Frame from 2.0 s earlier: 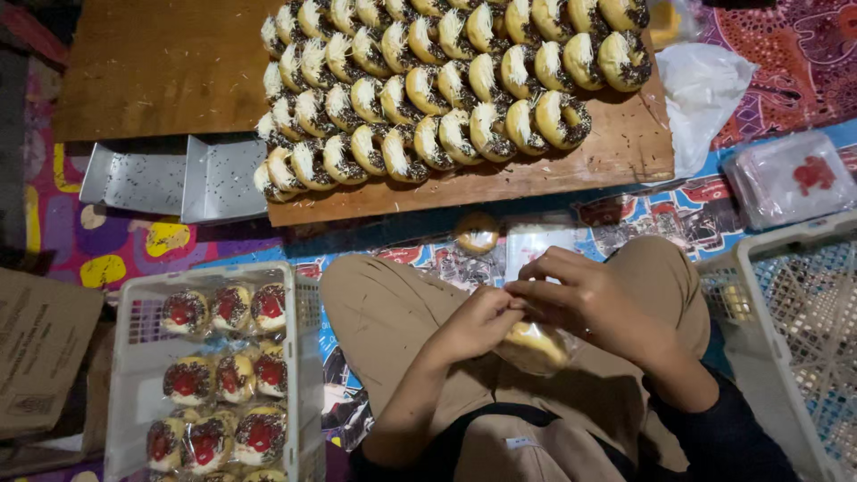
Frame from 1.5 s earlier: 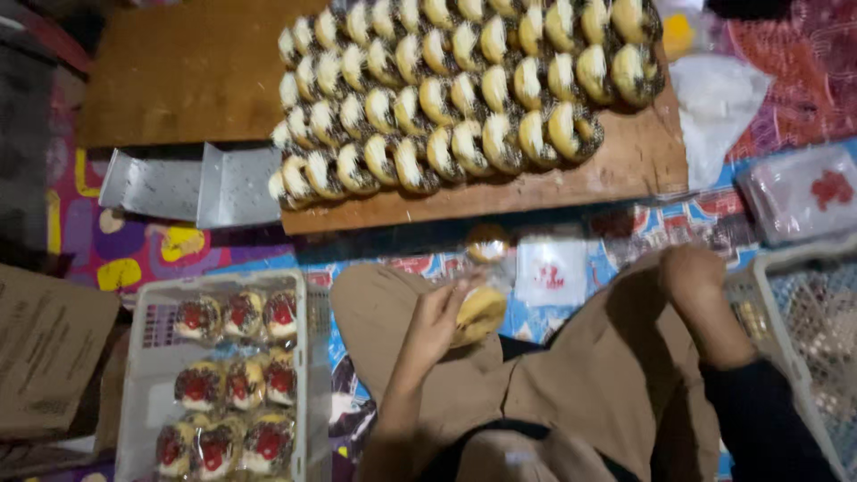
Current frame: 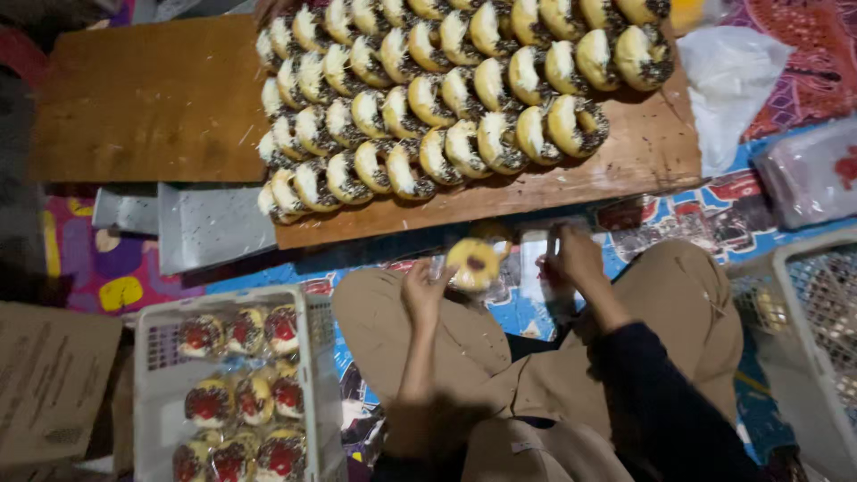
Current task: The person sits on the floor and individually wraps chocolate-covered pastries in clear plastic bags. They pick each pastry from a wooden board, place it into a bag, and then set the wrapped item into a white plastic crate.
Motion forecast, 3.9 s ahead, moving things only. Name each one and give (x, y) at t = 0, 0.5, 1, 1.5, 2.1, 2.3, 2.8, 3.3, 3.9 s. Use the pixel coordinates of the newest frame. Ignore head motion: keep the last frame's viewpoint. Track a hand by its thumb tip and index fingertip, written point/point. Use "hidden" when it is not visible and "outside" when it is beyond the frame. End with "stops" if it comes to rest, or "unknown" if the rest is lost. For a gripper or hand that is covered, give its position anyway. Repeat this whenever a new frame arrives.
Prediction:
wrapped donut: (471, 265) (481, 236) stops
chocolate and cheese donut: (577, 126) (577, 126) (577, 126) (577, 126) (577, 126) (628, 117) (549, 287) (490, 286) (564, 374)
clear plastic bag with red logo: hidden (537, 260) (579, 285) (541, 267) (430, 267) (447, 258) (474, 250) (478, 258) (554, 346)
left hand: (452, 270)/(439, 267) (501, 263)/(494, 244) (583, 269)/(582, 265) (514, 264)/(502, 214) (397, 249)/(407, 235) (414, 246)/(426, 228) (438, 236)/(460, 221) (473, 275)/(486, 213) (536, 316)/(537, 307)
right hand: (544, 251)/(559, 238) (548, 253)/(559, 243) (595, 307)/(582, 290) (556, 276)/(574, 227) (601, 161)/(689, 83) (591, 164)/(692, 101) (541, 305)/(646, 230) (495, 299)/(578, 211) (536, 301)/(542, 284)

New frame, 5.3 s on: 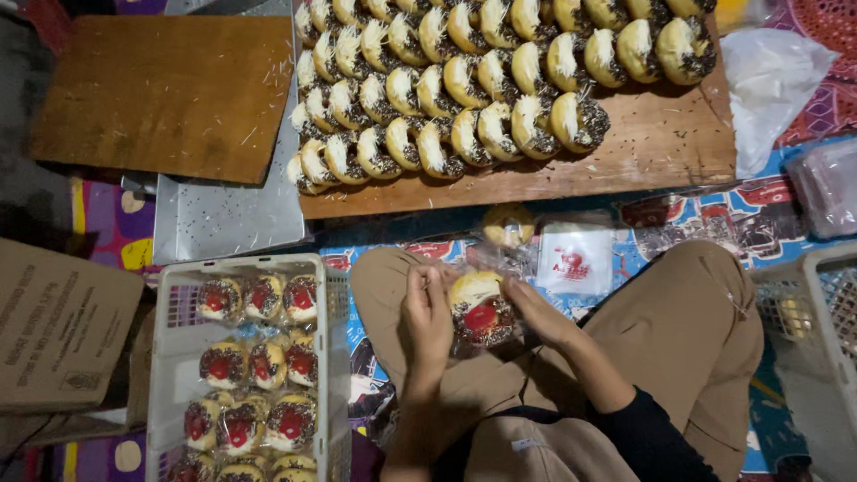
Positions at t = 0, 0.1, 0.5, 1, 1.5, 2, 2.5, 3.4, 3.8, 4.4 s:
chocolate and cheese donut: (481, 308) (474, 317) (428, 252) (500, 227) (513, 220) stops
chocolate and cheese donut: (578, 122) (578, 122) (578, 122) (578, 122) (578, 122) (578, 122) (578, 122) (634, 131) (555, 262) (530, 260)
clear plastic bag with red logo: (481, 316) (475, 321) (431, 260) (498, 234) (511, 227) stops
clear plastic bag with red logo: hidden hidden hidden hidden (562, 260) (582, 267) (582, 252) (463, 242) (478, 229) (503, 238)
left hand: (433, 274)/(439, 278) (429, 275)/(432, 277) (400, 268)/(393, 271) (470, 236)/(464, 240) (475, 246)/(450, 229) (596, 260)/(587, 248) (535, 265)/(531, 202) (435, 226)/(449, 222) (450, 216)/(475, 209) (486, 244)/(490, 198)
right hand: (498, 283)/(482, 265) (498, 272)/(487, 262) (469, 257)/(465, 264) (568, 245)/(574, 228) (577, 247)/(580, 244) (607, 289)/(601, 279) (548, 285)/(555, 245) (602, 159)/(687, 107) (545, 294)/(631, 220) (527, 291)/(611, 203)

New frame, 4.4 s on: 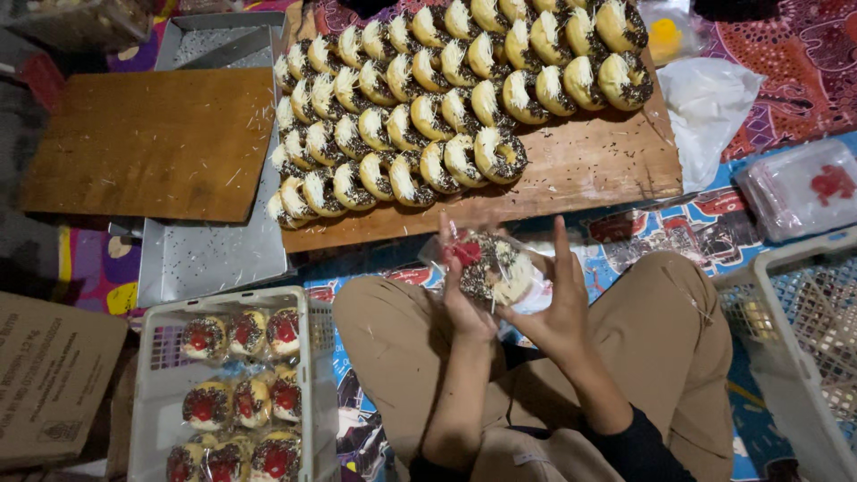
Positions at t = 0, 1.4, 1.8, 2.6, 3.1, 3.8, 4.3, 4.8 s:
wrapped donut: hidden hidden hidden hidden hidden hidden (647, 370) (709, 365)
wrapped donut: hidden hidden hidden hidden hidden hidden (649, 348) (718, 342)
chocolate and cheese donut: (488, 241) (488, 241) (488, 241) (488, 241) (488, 241) (575, 315) (671, 396) (734, 391)
chocolate and cheese donut: (493, 272) (519, 326) (457, 277) (426, 328) (417, 323) (486, 256) (636, 413) (688, 409)
clear plastic bag with red logo: (470, 254) (522, 312) (462, 278) (426, 326) (420, 323) (492, 260) hidden hidden
left hand: (455, 261)/(457, 218) (499, 316)/(504, 307) (438, 287)/(438, 264) (395, 297)/(390, 298) (397, 333)/(387, 331) (485, 234)/(492, 243) (647, 447)/(651, 310) (716, 444)/(711, 298)
right hand: (495, 303)/(563, 216) (541, 298)/(533, 283) (536, 299)/(548, 248) (449, 275)/(444, 273) (448, 327)/(463, 309) (502, 250)/(496, 251) (648, 443)/(738, 346) (705, 420)/(760, 364)

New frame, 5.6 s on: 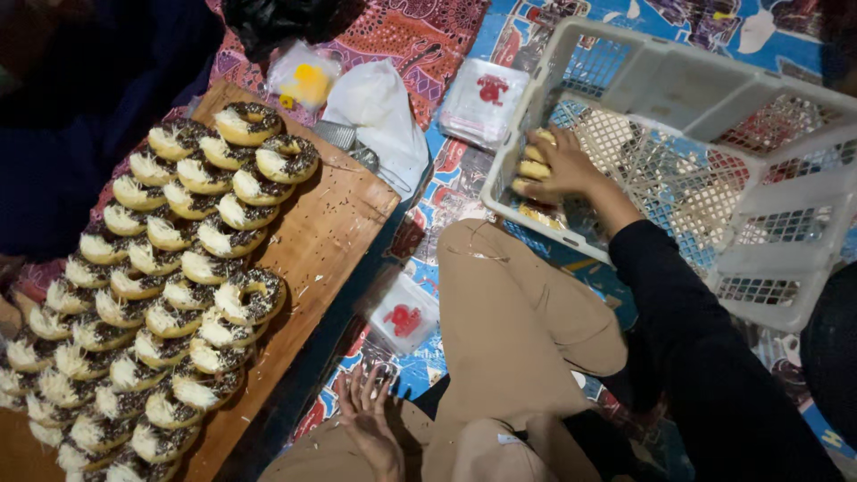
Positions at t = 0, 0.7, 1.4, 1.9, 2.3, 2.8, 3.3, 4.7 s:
clear plastic bag with red logo: hidden hidden hidden (393, 334) (400, 334) (385, 350) (306, 433) outside
left hand: (340, 416)/(341, 374) (342, 417)/(351, 382) (347, 416)/(359, 385) (373, 429)/(364, 416) (372, 467)/(365, 456) (384, 335)/(390, 324) (285, 431)/(283, 398) outside
right hand: (519, 190)/(526, 135) (580, 195)/(594, 198) (559, 207)/(556, 218) (465, 280)/(452, 266) (403, 316)/(401, 311) (413, 343)/(402, 344) (366, 455)/(315, 438) (345, 309)/(338, 245)

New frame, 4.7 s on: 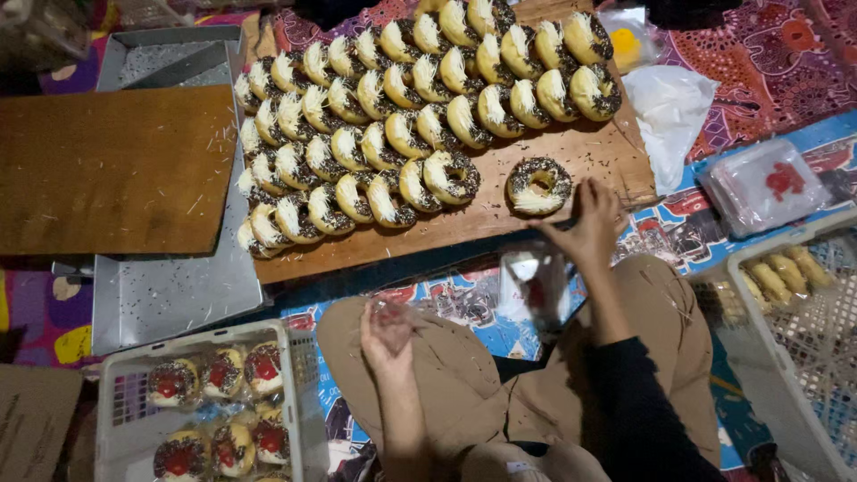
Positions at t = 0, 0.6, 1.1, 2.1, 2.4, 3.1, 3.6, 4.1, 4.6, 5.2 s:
chocolate and cheese donut: (538, 187) (505, 306) (501, 293) (459, 290) (466, 294) (528, 366) (453, 312) (439, 350) (403, 329) (467, 265)
clear plastic bag with red logo: (392, 320) (445, 286) (441, 286) (444, 289) (462, 294) (533, 364) (450, 314) (439, 353) (407, 334) (468, 270)
left hand: (366, 306)/(376, 301) (413, 270)/(431, 260) (418, 278)/(430, 259) (423, 291)/(449, 245) (431, 277)/(462, 265) (493, 336)/(491, 335) (440, 336)/(424, 307) (407, 308)/(410, 309) (377, 343)/(372, 350) (463, 286)/(449, 273)
right hand: (538, 226)/(593, 176) (508, 331)/(529, 290) (505, 313)/(522, 275) (480, 309)/(481, 257) (492, 310)/(482, 301) (527, 334)/(514, 314) (461, 328)/(462, 282) (460, 291)/(458, 302) (462, 328)/(472, 330) (539, 265)/(541, 269)

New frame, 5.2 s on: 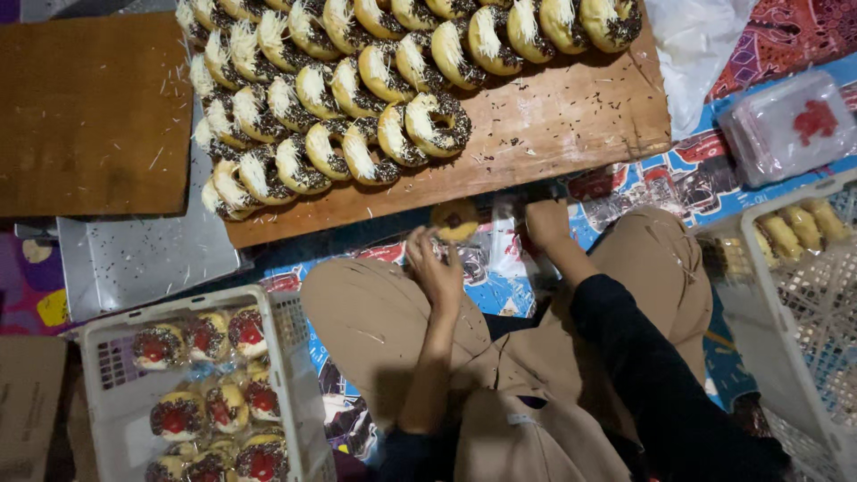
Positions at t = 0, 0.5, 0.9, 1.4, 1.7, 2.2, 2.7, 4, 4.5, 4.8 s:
chocolate and cheese donut: (437, 125) (437, 125) (437, 125) (437, 125) (437, 125) (437, 125) (504, 194) (506, 345) (510, 356) (503, 351)
clear plastic bag with red logo: (513, 241) (511, 246) (538, 272) (452, 254) (348, 281) (312, 298) (384, 260) (505, 400) (512, 413) (510, 393)
left hand: (450, 245)/(434, 232) (498, 287)/(489, 273) (542, 241)/(551, 237) (517, 289)/(514, 251) (319, 258)/(327, 238) (292, 290)/(304, 280) (345, 250)/(370, 241) (473, 304)/(485, 285) (481, 323)/(482, 323) (481, 327)/(472, 326)
right hand: (531, 217)/(533, 220) (524, 219)/(523, 212) (557, 270)/(542, 251) (469, 254)/(446, 226) (414, 237)/(436, 188) (530, 160)/(589, 75) (496, 218)/(585, 140) (490, 309)/(476, 290) (509, 339)/(478, 319) (516, 325)/(499, 303)

